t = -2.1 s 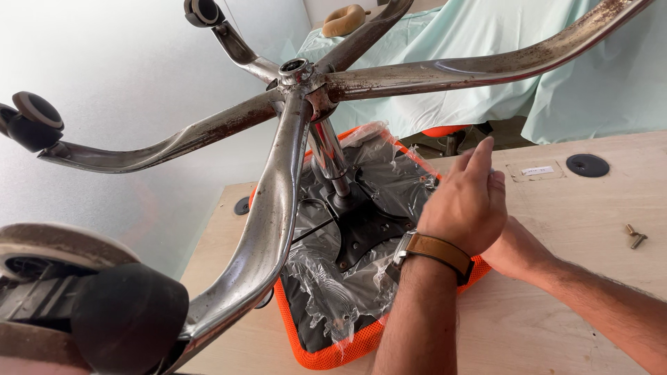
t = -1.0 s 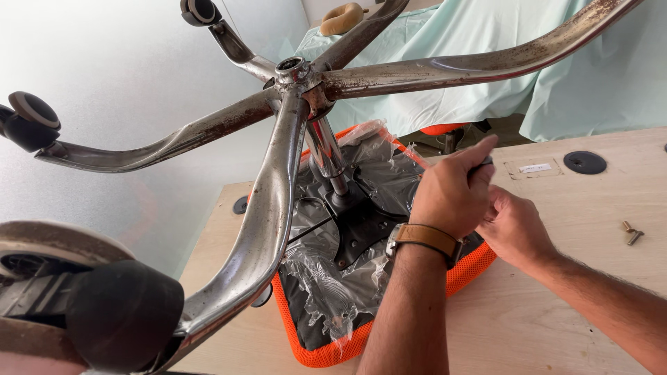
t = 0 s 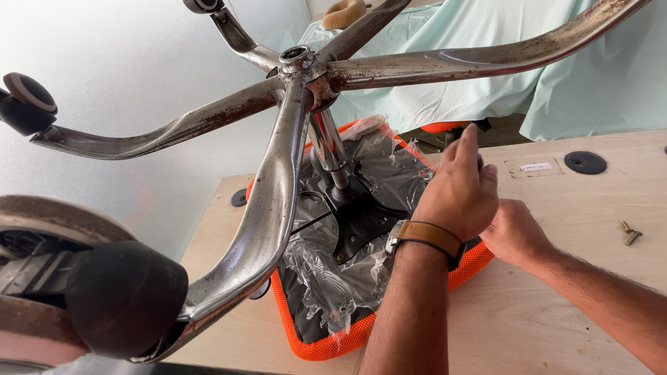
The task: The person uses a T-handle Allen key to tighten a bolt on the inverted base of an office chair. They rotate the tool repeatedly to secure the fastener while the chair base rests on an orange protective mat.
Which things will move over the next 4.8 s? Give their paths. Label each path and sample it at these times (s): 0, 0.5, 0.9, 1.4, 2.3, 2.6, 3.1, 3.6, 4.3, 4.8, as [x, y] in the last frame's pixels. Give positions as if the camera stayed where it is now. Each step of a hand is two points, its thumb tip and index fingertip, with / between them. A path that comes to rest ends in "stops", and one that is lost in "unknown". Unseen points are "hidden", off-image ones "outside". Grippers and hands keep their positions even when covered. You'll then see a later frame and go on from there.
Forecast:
black and red handled screwdriver: [479, 167] [484, 163] [481, 167] [485, 173] [475, 166] [455, 171] [453, 169] [456, 165] [453, 170] [468, 161]
left hand: [499, 158]/[472, 115] [499, 146]/[481, 119] [504, 164]/[478, 150] [512, 171]/[485, 152] [498, 159]/[484, 132] [478, 162]/[445, 145] [474, 165]/[451, 154] [467, 163]/[441, 159] [477, 166]/[448, 169] [493, 165]/[452, 152]
right hand: [470, 217]/[479, 224] [473, 222]/[478, 225] [476, 230]/[486, 241] [467, 228]/[478, 234] [466, 226]/[474, 228] [459, 223]/[460, 210] [463, 221]/[465, 219] [460, 229]/[463, 221] [459, 227]/[461, 224] [465, 233]/[480, 239]

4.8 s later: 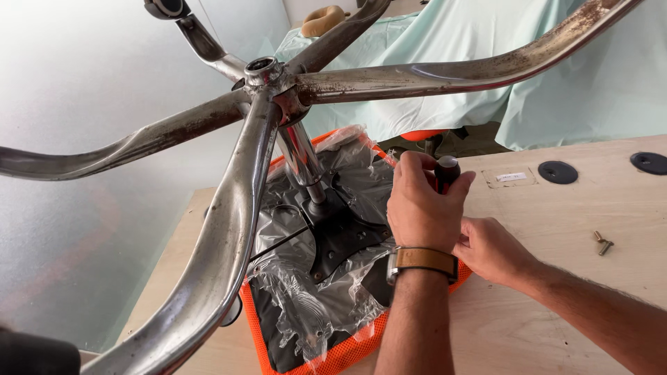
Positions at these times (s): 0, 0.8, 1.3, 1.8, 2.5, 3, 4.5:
black and red handled screwdriver: [446, 176] [454, 179] [445, 183] [455, 174] [455, 190] [454, 178] [401, 182]
left hand: [471, 179]/[429, 166] [484, 177]/[437, 170] [475, 194]/[433, 176] [475, 178]/[465, 144] [471, 204]/[480, 159] [481, 159]/[449, 149] [419, 177]/[406, 158]
right hand: [449, 245]/[463, 250] [449, 249]/[462, 251] [451, 243]/[449, 236] [458, 238]/[466, 246] [448, 245]/[461, 249] [452, 236]/[458, 237] [448, 243]/[448, 236]

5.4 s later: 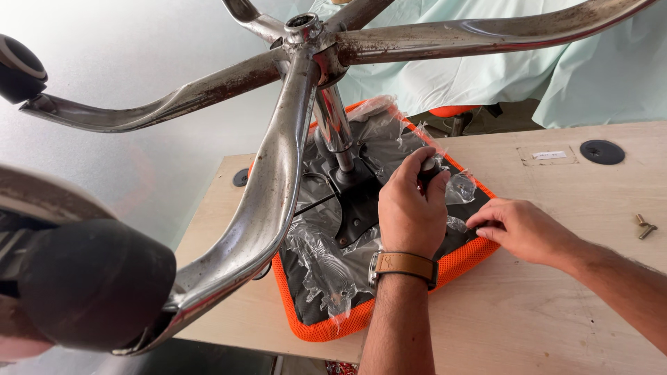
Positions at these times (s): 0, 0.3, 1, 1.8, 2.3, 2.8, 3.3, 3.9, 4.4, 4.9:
black and red handled screwdriver: [428, 173] [431, 173] [431, 173] [469, 153] [478, 152] [480, 150] [488, 154] [489, 152] [492, 142] [489, 148]
left hand: [444, 172]/[431, 151] [448, 173]/[433, 148] [448, 172]/[433, 148] [488, 153]/[473, 123] [499, 154]/[484, 122] [499, 152]/[485, 119] [509, 155]/[494, 122] [510, 157]/[494, 124] [507, 141]/[491, 117] [500, 146]/[495, 110]
right hand: [476, 233]/[471, 224] [476, 213]/[474, 212] [469, 218]/[467, 216] [469, 224]/[475, 222] [473, 224]/[474, 219] [471, 224]/[475, 221] [472, 225]/[480, 222] [471, 226]/[478, 224] [482, 227]/[488, 228] [477, 221]/[482, 224]

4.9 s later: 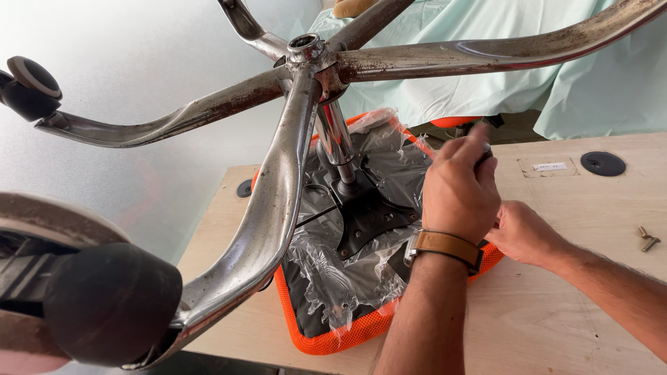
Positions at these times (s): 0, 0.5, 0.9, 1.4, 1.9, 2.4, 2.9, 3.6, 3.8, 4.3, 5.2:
black and red handled screwdriver: [484, 159] [464, 160] [478, 162] [471, 159] [464, 154] [460, 159] [456, 163] [467, 169] [460, 167] [466, 165] [450, 166]
left hand: [494, 157]/[488, 123] [474, 157]/[465, 127] [490, 164]/[480, 135] [479, 153]/[479, 126] [466, 154]/[461, 126] [464, 153]/[464, 130] [461, 157]/[461, 126] [472, 170]/[470, 146] [462, 168]/[461, 132] [465, 157]/[462, 129] [452, 161]/[443, 132]
right hand: [475, 230]/[480, 233] [463, 220]/[470, 224] [469, 221]/[474, 228] [472, 210]/[459, 196] [468, 208]/[453, 184] [470, 206]/[457, 187] [467, 203]/[456, 191] [468, 212]/[461, 193] [475, 207]/[461, 192] [470, 205]/[458, 191] [467, 206]/[452, 189]

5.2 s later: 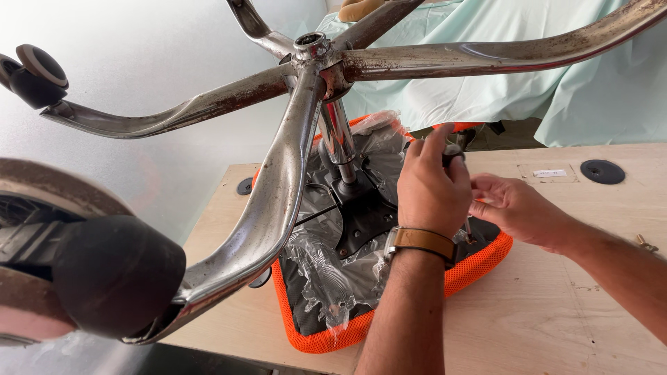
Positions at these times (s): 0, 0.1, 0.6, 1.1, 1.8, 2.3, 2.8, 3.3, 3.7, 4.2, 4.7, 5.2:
black and red handled screwdriver: [453, 167] [454, 166] [458, 166] [459, 167] [475, 168] [464, 167] [466, 167] [462, 168] [466, 171] [475, 172] [474, 167] [468, 165]
left hand: [457, 161]/[448, 133] [458, 158]/[462, 136] [461, 166]/[470, 140] [463, 161]/[457, 130] [489, 165]/[462, 139] [474, 163]/[465, 142] [477, 167]/[471, 145] [475, 161]/[469, 149] [479, 169]/[473, 150] [485, 168]/[485, 149] [475, 163]/[485, 138] [473, 160]/[467, 128]
right hand: [469, 208]/[454, 190] [470, 202]/[455, 192] [471, 212]/[451, 191] [466, 214]/[450, 197] [469, 206]/[474, 200] [465, 205]/[463, 194] [468, 206]/[465, 191] [463, 211]/[464, 196] [463, 209]/[467, 198] [467, 217]/[467, 203] [474, 216]/[460, 194] [471, 214]/[458, 197]

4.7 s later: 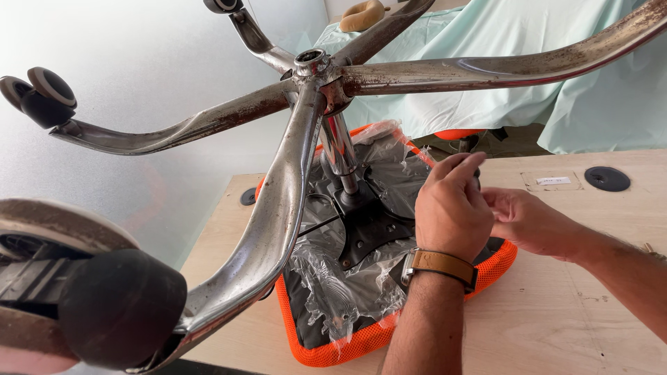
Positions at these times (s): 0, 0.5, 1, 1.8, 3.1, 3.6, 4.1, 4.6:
black and red handled screwdriver: [475, 179] [469, 177] [474, 178] [467, 175] [458, 188] stops
left hand: [475, 176]/[485, 151] [474, 173]/[466, 141] [475, 182]/[475, 147] [471, 170]/[470, 140] [452, 183]/[458, 148] [464, 188]/[463, 154] [480, 192]/[462, 158] [466, 198]/[459, 163]
right hand: [477, 226]/[462, 205] [474, 225]/[460, 207] [475, 227]/[462, 218] [478, 224]/[462, 211] [473, 217]/[467, 205] [463, 225]/[460, 207] stops

